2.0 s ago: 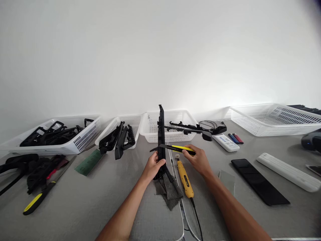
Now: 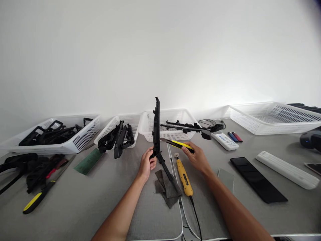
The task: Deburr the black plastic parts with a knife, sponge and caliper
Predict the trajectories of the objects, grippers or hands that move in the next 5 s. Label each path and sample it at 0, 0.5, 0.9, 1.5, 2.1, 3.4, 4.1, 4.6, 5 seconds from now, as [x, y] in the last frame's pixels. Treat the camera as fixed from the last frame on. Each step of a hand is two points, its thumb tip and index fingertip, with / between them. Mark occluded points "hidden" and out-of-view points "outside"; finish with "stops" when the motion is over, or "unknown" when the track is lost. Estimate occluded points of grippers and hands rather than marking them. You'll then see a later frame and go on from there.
long black plastic part: [156, 131] [155, 130] [156, 131] [157, 130] [157, 132] [158, 146] [156, 150] stops
yellow and black utility knife: [179, 144] [178, 149] [177, 149] [176, 151] [178, 147] [177, 150] [175, 152] [173, 155] [177, 148]
left hand: [154, 150]/[156, 149] [148, 147]/[154, 149] [147, 146]/[156, 148] [147, 146]/[156, 150] [155, 149]/[157, 152] [160, 156]/[160, 154] [151, 147]/[162, 149] [149, 146]/[161, 149] [153, 147]/[162, 151]
right hand: [182, 147]/[180, 147] [181, 150]/[180, 151] [178, 151]/[178, 151] [179, 152]/[179, 154] [181, 149]/[181, 150] [180, 150]/[180, 153] [178, 152]/[178, 155] [176, 154]/[177, 158] [179, 149]/[180, 150]

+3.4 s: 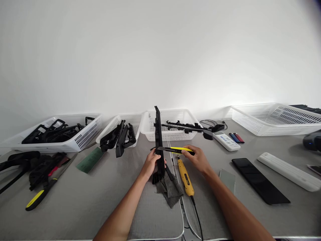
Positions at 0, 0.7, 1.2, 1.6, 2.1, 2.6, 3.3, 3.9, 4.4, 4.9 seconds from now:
long black plastic part: [159, 145] [157, 150] [157, 150] [158, 150] [158, 154] [158, 156] [157, 167] [156, 174] stops
left hand: [162, 155]/[162, 153] [153, 146]/[163, 148] [150, 145]/[162, 148] [154, 146]/[163, 151] [158, 152]/[162, 152] stops

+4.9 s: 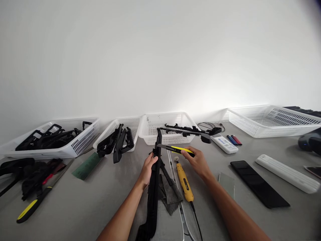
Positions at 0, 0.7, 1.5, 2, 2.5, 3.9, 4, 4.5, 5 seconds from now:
long black plastic part: [154, 181] [154, 185] [153, 185] [156, 185] [162, 183] [164, 182] [162, 179] stops
yellow and black utility knife: [178, 149] [181, 149] [185, 144] [182, 153] hidden [182, 158] stops
small whitish sanding sponge: [227, 184] [227, 184] [227, 184] [227, 184] [227, 184] [227, 184] [227, 184] [192, 171] [202, 182]
left hand: [158, 156]/[161, 154] [160, 157]/[162, 156] [159, 155]/[161, 156] [154, 154]/[153, 149] [153, 150]/[159, 153] [159, 156]/[159, 155] [157, 154]/[160, 154] [157, 154]/[163, 155] unknown
right hand: [182, 150]/[182, 153] [183, 149]/[184, 153] [188, 145]/[187, 149] [182, 153]/[185, 157] unknown

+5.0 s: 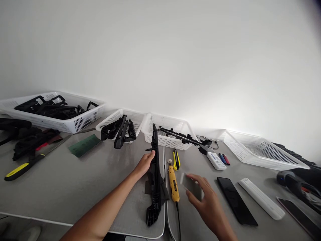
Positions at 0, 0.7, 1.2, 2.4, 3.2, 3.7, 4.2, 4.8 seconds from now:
small whitish sanding sponge: [192, 186] [178, 148] [186, 149] [189, 150] [180, 151] [183, 150] [177, 153] [177, 154]
right hand: [188, 190]/[186, 178] [177, 145]/[176, 146] [183, 144]/[182, 148] [185, 145]/[184, 149] [175, 146]/[174, 150] [175, 146]/[175, 150] [171, 149]/[172, 152] [169, 150]/[172, 154]

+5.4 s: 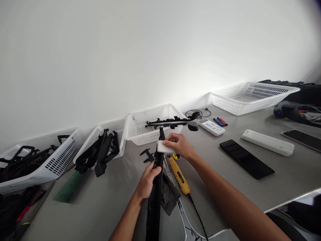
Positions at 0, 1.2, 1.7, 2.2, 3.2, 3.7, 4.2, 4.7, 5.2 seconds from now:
small whitish sanding sponge: [166, 147] [172, 138] [177, 134] [166, 141] [164, 146] [163, 147] [160, 153] stops
left hand: [162, 166]/[163, 169] [165, 167]/[166, 171] [160, 164]/[161, 167] [159, 164]/[161, 167] [160, 165]/[161, 168] [157, 164]/[159, 166] [157, 163]/[161, 162] [158, 162]/[161, 158] [157, 161]/[160, 157]
right hand: [162, 141]/[167, 144] [172, 131]/[176, 137] [173, 130]/[172, 132] [162, 142]/[160, 138] [162, 150]/[157, 145] [162, 150]/[156, 146] [158, 155]/[153, 151] [158, 157]/[152, 153] [157, 157]/[151, 155]

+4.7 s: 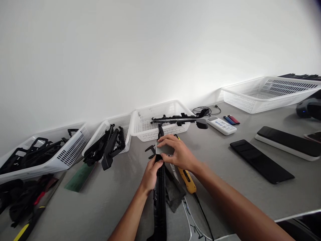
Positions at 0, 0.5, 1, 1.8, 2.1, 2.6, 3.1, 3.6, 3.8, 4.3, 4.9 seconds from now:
long black plastic part: [160, 179] [159, 179] [158, 177] [159, 170] [160, 171] [163, 173] [157, 167] [163, 171] [161, 170] [162, 169] [160, 168]
small whitish sanding sponge: [165, 149] [165, 150] [162, 153] [166, 145] [168, 146] [163, 150] [161, 148] [162, 146] [163, 146] [165, 143] [161, 142]
left hand: [163, 159]/[166, 155] [162, 158]/[165, 154] [156, 156]/[159, 151] [163, 161]/[167, 159] [163, 163]/[167, 161] [166, 164]/[167, 162] [161, 161]/[162, 160] [166, 164]/[168, 161] [165, 163]/[166, 159] [165, 163]/[169, 159] [162, 159]/[162, 158]
right hand: [164, 153]/[158, 150] [162, 153]/[157, 151] [160, 156]/[154, 153] [164, 141]/[168, 142] [164, 142]/[173, 142] [160, 145]/[169, 145] [159, 144]/[168, 146] [162, 142]/[170, 143] [162, 142]/[170, 144] [165, 137]/[169, 141] [164, 149]/[164, 146]

